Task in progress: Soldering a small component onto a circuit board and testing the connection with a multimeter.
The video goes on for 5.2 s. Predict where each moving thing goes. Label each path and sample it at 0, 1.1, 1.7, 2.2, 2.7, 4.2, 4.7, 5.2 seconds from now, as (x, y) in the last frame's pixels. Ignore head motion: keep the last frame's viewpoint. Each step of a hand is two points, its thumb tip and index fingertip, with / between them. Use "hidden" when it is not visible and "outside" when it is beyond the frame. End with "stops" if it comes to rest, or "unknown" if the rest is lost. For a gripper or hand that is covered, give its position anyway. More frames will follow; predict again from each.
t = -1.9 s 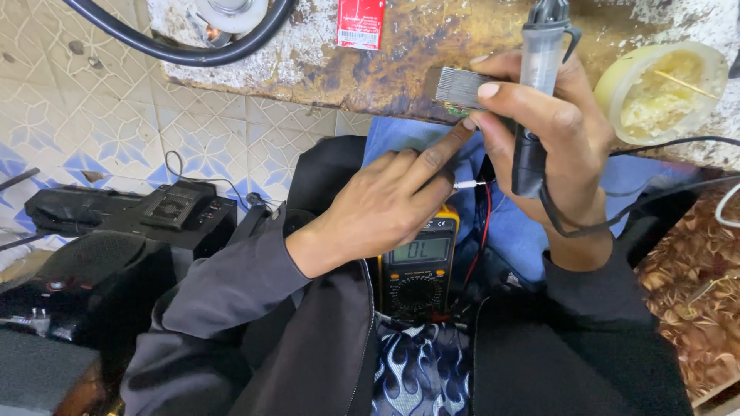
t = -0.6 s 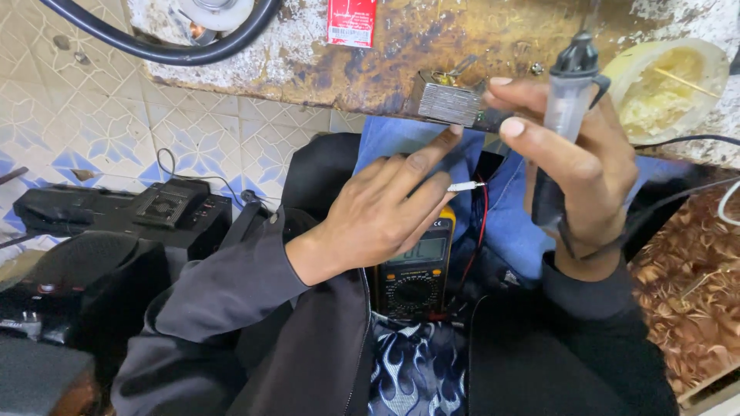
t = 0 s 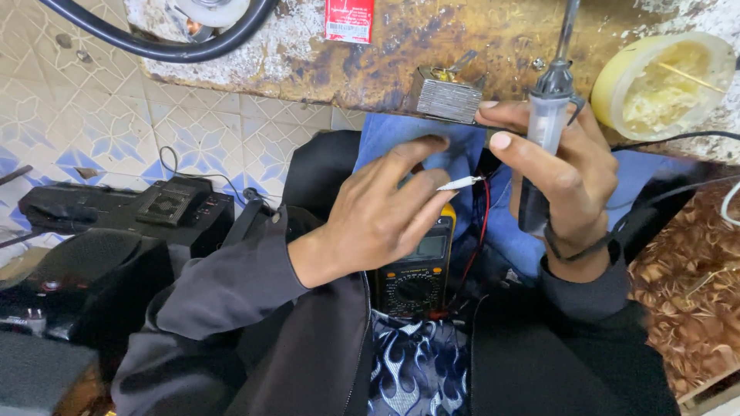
soldering iron: (549, 116) (577, 122) (592, 120) (592, 118) (588, 119) (516, 109) (522, 106) (543, 97)
white connector with short cable: (460, 183) (464, 129) (467, 130) (465, 129) (465, 128) (462, 128) (460, 125) (470, 119)
left hand: (450, 190)/(444, 178) (463, 150)/(454, 167) (468, 149)/(456, 170) (466, 147)/(454, 169) (466, 146)/(456, 170) (468, 137)/(453, 170) (466, 129)/(458, 168) (468, 128)/(460, 167)
right hand: (503, 145)/(502, 137) (511, 154)/(520, 129) (524, 149)/(540, 138) (525, 147)/(541, 141) (517, 156)/(539, 136) (476, 123)/(475, 121) (478, 130)/(486, 125) (500, 125)/(502, 120)

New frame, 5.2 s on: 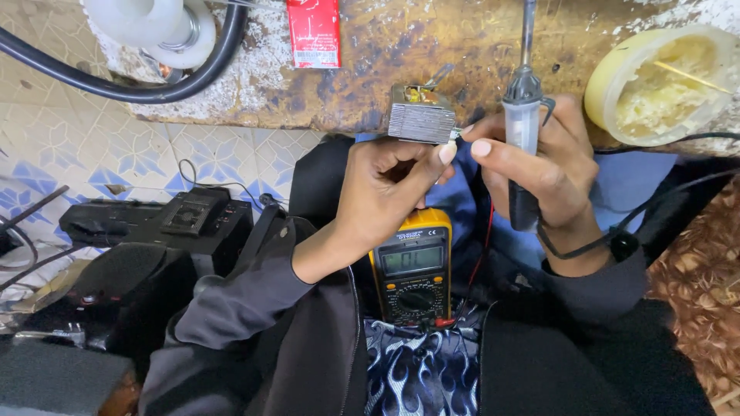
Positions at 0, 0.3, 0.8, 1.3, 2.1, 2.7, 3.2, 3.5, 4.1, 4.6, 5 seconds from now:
soldering iron: (521, 116) (523, 114) (519, 113) (508, 125) (505, 124) (502, 123) (503, 122) (507, 114) (476, 90) (483, 81) (470, 95)
small laminated metal transformer: (421, 117) (421, 117) (421, 117) (421, 117) (421, 117) (421, 117) (421, 117) (421, 117) (411, 117) (411, 116) (404, 129)
white connector with short cable: (451, 139) (453, 140) (453, 139) (453, 140) (452, 144) (450, 143) (449, 141) (449, 142) (442, 183) (441, 183) (447, 166)
left hand: (447, 150)/(446, 186) (450, 152)/(443, 185) (451, 150)/(446, 187) (450, 154)/(446, 187) (450, 159)/(442, 189) (452, 156)/(427, 193) (451, 153)/(437, 190) (451, 152)/(440, 192) (443, 155)/(435, 198) (444, 156)/(434, 198) (432, 158)/(427, 205)
right hand: (482, 143)/(478, 143) (484, 141)/(480, 143) (484, 136)/(477, 140) (462, 137)/(462, 143) (463, 136)/(460, 143) (466, 135)/(458, 142) (464, 134)/(460, 142) (466, 130)/(461, 137) (425, 128)/(433, 126) (419, 137)/(433, 123) (408, 145)/(423, 130)

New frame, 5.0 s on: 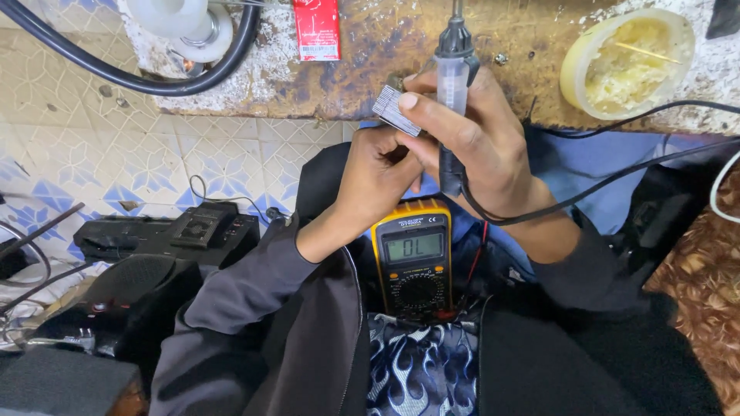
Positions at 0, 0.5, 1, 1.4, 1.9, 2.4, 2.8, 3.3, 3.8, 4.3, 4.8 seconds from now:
soldering iron: (452, 72) (572, 156) (518, 135) (540, 147) (583, 225) (570, 202) (565, 197) stops
white connector with short cable: (437, 145) (443, 122) (441, 121) (443, 119) (443, 117) (443, 117) (448, 118) (447, 118) stops
left hand: (424, 141)/(421, 185) (442, 130)/(438, 171) (442, 129)/(440, 171) (443, 129)/(443, 169) (443, 126)/(443, 166) (442, 126)/(445, 169) (448, 130)/(460, 154) (449, 127)/(450, 168) (450, 124)/(450, 167) (447, 127)/(447, 165) (443, 132)/(450, 160)
right hand: (400, 125)/(410, 101) (521, 211)/(539, 179) (493, 172)/(498, 153) (507, 203)/(518, 174) (584, 262)/(600, 244) (567, 220)/(591, 219) (566, 219)/(586, 211) (556, 220)/(575, 208) (559, 223)/(580, 205) stops

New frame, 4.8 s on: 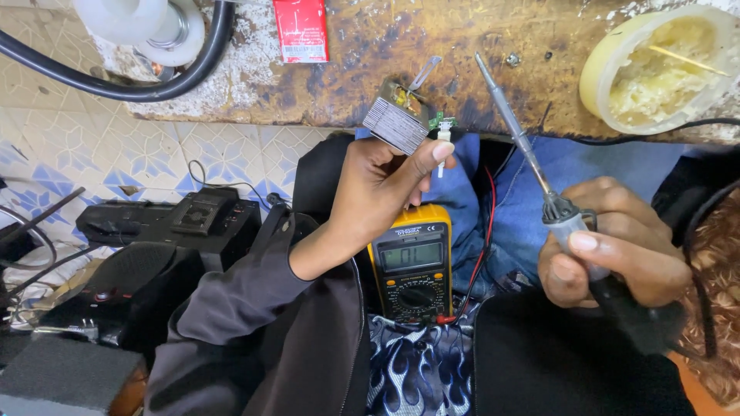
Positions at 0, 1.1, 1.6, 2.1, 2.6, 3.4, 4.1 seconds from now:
soldering iron: (567, 228) (564, 221) (561, 218) (538, 206) (519, 172) (487, 124) (485, 120)
white connector with short cable: (444, 136) (443, 137) (441, 142) (438, 141) (436, 142) (431, 160) (434, 159)
left hand: (442, 149)/(449, 175) (443, 149)/(443, 184) (440, 151)/(430, 190) (438, 154)/(431, 191) (439, 152)/(426, 189) (432, 153)/(415, 198) (434, 151)/(429, 194)
right hand: (566, 257)/(589, 239) (560, 250)/(583, 232) (542, 247)/(570, 222) (516, 238)/(530, 212) (482, 162)/(486, 171) (460, 119)/(451, 132) (458, 129)/(452, 129)

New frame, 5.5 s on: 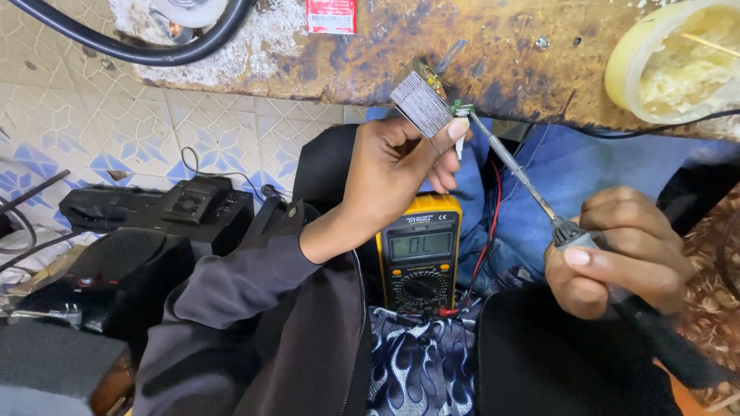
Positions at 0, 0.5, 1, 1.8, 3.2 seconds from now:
left hand: (459, 136)/(456, 172) (460, 133)/(470, 163) (460, 133)/(465, 168) stops
right hand: (594, 293)/(587, 254) (599, 288)/(591, 252) (600, 282)/(594, 249) (569, 278)/(566, 246) (592, 297)/(587, 263)

